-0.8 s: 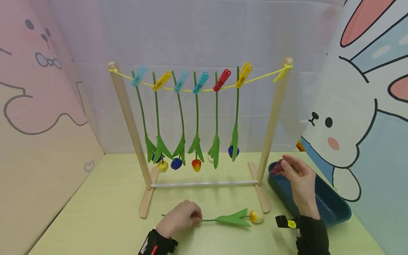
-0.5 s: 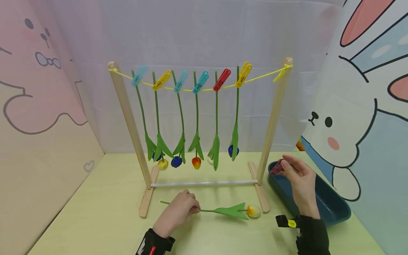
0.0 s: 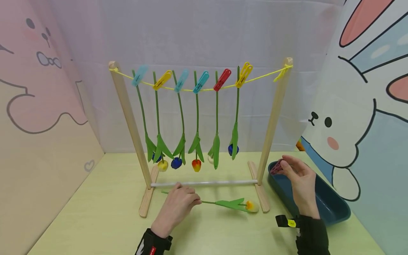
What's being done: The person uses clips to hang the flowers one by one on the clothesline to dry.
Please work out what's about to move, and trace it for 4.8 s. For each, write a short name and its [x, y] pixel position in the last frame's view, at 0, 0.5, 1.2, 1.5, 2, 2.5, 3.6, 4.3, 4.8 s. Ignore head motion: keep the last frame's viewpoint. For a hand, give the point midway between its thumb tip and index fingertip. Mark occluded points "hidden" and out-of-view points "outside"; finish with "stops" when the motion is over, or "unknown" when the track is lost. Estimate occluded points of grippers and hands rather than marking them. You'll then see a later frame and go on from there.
yellow artificial tulip: [217, 203] [218, 197] [220, 189] [219, 192] [213, 201] [217, 185] [245, 155] [255, 134] [253, 133]
dark purple clothespin: [276, 169] [276, 168] [276, 168] [277, 169] [277, 168] [277, 168] [291, 99] [273, 67] [263, 74]
left hand: [200, 203] [198, 199] [198, 197] [197, 193] [198, 189] [192, 180] [244, 140] [258, 112] [257, 109]
right hand: [281, 160] [281, 160] [282, 160] [282, 160] [282, 161] [282, 161] [303, 87] [281, 44] [268, 53]

